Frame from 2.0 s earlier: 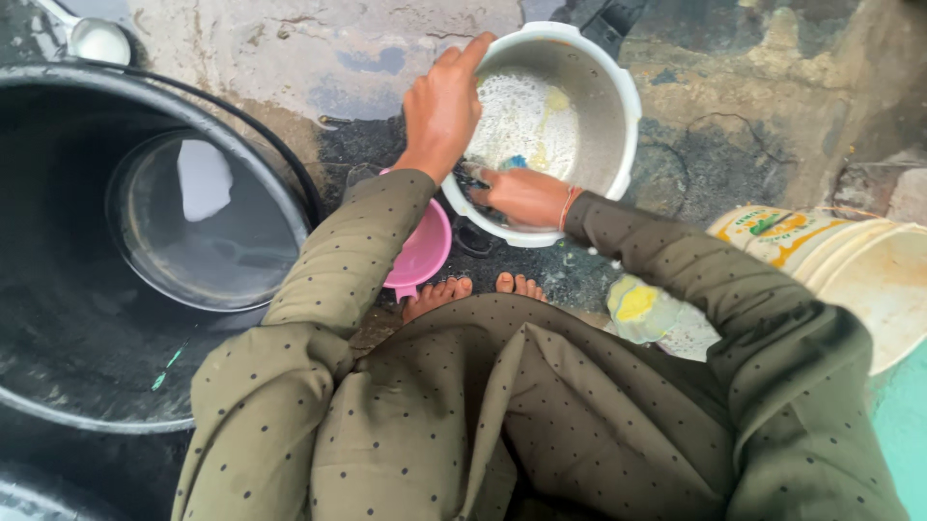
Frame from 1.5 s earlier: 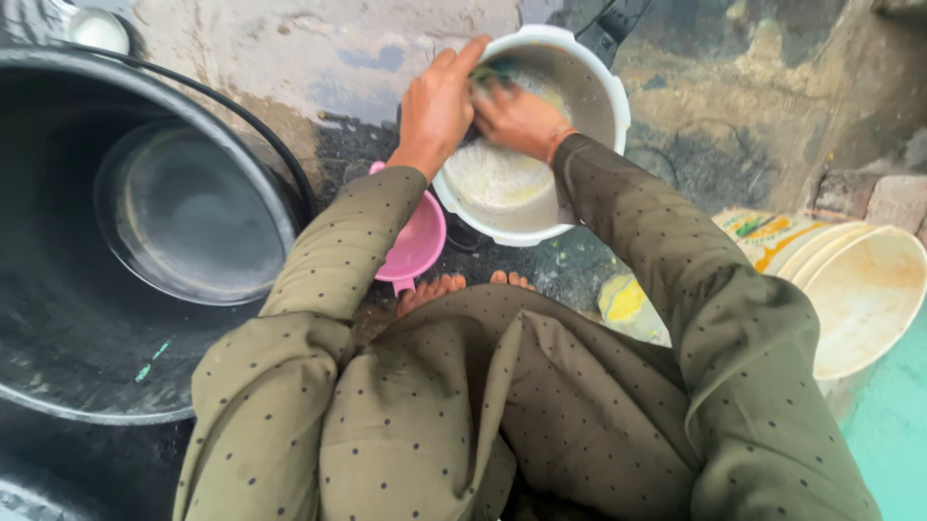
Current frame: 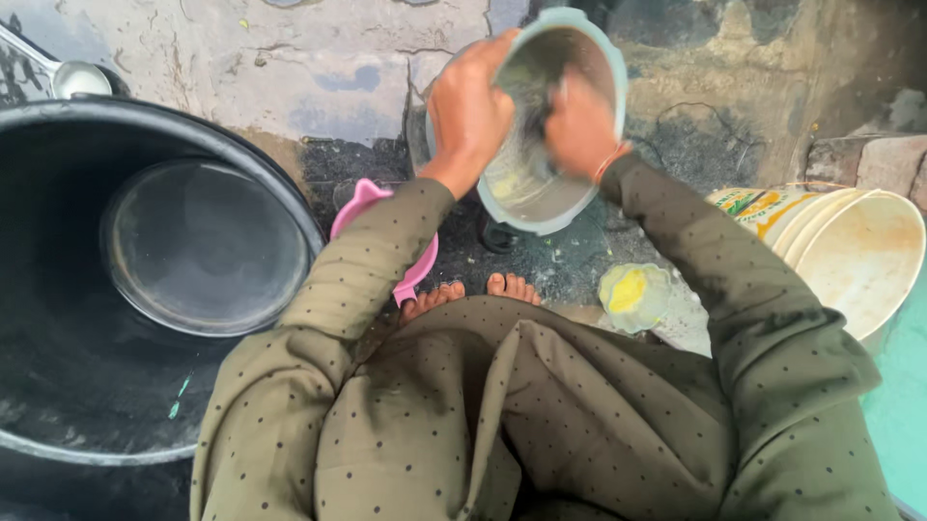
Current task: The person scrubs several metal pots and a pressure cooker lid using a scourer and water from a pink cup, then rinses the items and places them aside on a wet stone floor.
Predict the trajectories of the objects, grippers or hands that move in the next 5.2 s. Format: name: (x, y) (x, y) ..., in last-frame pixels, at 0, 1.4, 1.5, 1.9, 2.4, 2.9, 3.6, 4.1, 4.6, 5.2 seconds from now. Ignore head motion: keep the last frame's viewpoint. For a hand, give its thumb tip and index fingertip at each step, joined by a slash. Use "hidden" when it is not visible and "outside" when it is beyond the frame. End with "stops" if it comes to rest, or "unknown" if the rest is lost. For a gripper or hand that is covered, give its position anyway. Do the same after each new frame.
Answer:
aluminium pressure cooker pot with black handles: (530, 123) (576, 110) (580, 112) (588, 118) (583, 117) (585, 110) (570, 102) (605, 105) (598, 111) (621, 81)
steel wool and blue scouring pad: (547, 101) hidden hidden hidden hidden hidden hidden (629, 155) (569, 210) (563, 181)
left hand: (490, 85)/(516, 28) (639, 111)/(648, 105) (640, 113)/(654, 104) (626, 125)/(659, 113) (623, 120)/(657, 107) (613, 116)/(654, 94) (616, 89)/(641, 72) (616, 67)/(659, 43) (602, 75)/(649, 44) (656, 79)/(681, 62)
right hand: (543, 145)/(546, 126) (598, 147)/(588, 123) (582, 132)/(576, 111) (579, 142)/(578, 113) (575, 143)/(572, 113) (489, 186)/(493, 159) (517, 173)/(519, 146) (607, 185)/(603, 165) (568, 220)/(561, 197) (531, 198)/(530, 157)

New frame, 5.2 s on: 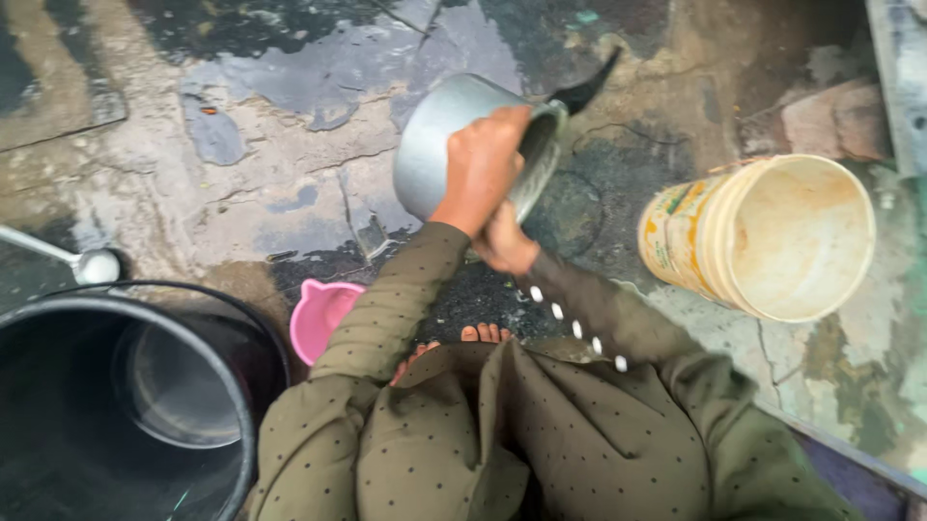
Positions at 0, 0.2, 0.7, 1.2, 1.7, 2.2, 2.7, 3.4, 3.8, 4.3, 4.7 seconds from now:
aluminium pressure cooker pot with black handles: (478, 152) (463, 162) (487, 135) (477, 172) (487, 172) (493, 165) (490, 167) (484, 166) (488, 172) (497, 176) (492, 184)
steel wool and blue scouring pad: (482, 240) (479, 232) (473, 135) (489, 199) hidden hidden hidden hidden (554, 141) (493, 243) (538, 229)
left hand: (507, 141)/(519, 122) (485, 127)/(497, 100) (429, 146)/(426, 119) (450, 169)/(486, 112) (490, 176)/(523, 123) (491, 171)/(526, 121) (500, 178)/(535, 129) (484, 180)/(516, 127) (475, 176)/(508, 122) (487, 148)/(481, 97) (504, 269)/(484, 170)
right hand: (463, 262)/(448, 228) (485, 258)/(466, 225) (456, 145)/(465, 140) (479, 218)/(466, 203) (447, 269)/(438, 255) (487, 251)/(482, 235) (521, 217)/(511, 205) (469, 239)/(464, 227) (535, 190)/(526, 176) (472, 259)/(484, 233) (511, 154)/(492, 162)

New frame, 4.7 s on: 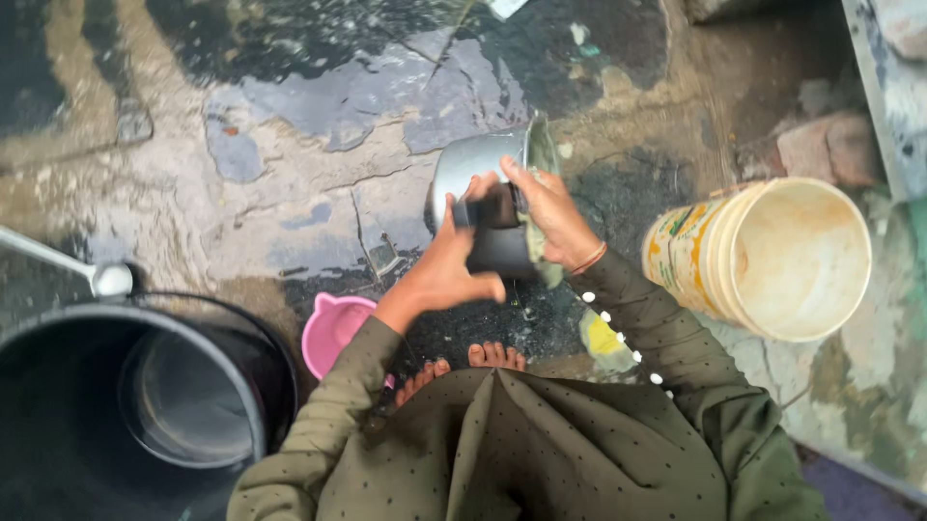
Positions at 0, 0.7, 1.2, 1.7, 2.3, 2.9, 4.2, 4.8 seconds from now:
aluminium pressure cooker pot with black handles: (492, 195) (486, 184) (484, 196) (478, 199) (479, 207) (484, 206) (476, 219) (477, 227)
steel wool and blue scouring pad: (537, 239) (553, 203) (561, 182) (518, 228) (532, 186) (484, 263) (450, 288) (472, 181)
left hand: (505, 277)/(485, 182) (493, 190)/(485, 131) (494, 184)/(480, 124) (485, 186)/(461, 116) (476, 182)/(441, 117) (473, 172)/(435, 114) (431, 203)/(450, 162) (424, 192)/(435, 162)
right hand: (510, 166)/(492, 175) (503, 204)/(496, 183) (539, 236)/(521, 223) (506, 257)/(494, 239) (521, 234)/(509, 225) (477, 284)/(475, 257) (440, 272)/(436, 264) (486, 211)/(464, 202)

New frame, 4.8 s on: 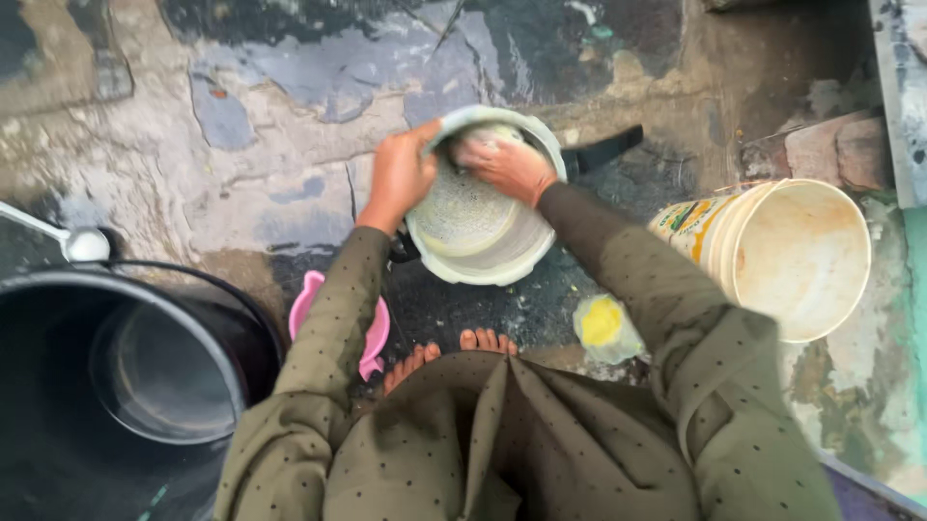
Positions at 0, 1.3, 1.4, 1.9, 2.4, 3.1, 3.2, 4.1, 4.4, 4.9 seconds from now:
aluminium pressure cooker pot with black handles: (484, 195) (476, 179) (468, 177) (495, 212) (490, 207) (486, 208) (487, 208) (496, 203) stops
steel wool and blue scouring pad: (478, 142) (477, 206) (458, 229) (494, 272) stops
left hand: (428, 152)/(443, 118) (403, 150)/(408, 112) (395, 150)/(400, 114) (427, 240)/(401, 184) (442, 280)/(441, 261) (435, 269)/(436, 257) (436, 270)/(437, 256) (410, 246)/(399, 221) (401, 240)/(401, 224) (399, 239)/(391, 241)
right hand: (491, 176)/(468, 164) (476, 219)/(462, 195) (471, 248)/(452, 227) (475, 287)/(492, 265) (483, 282)/(497, 271) stops

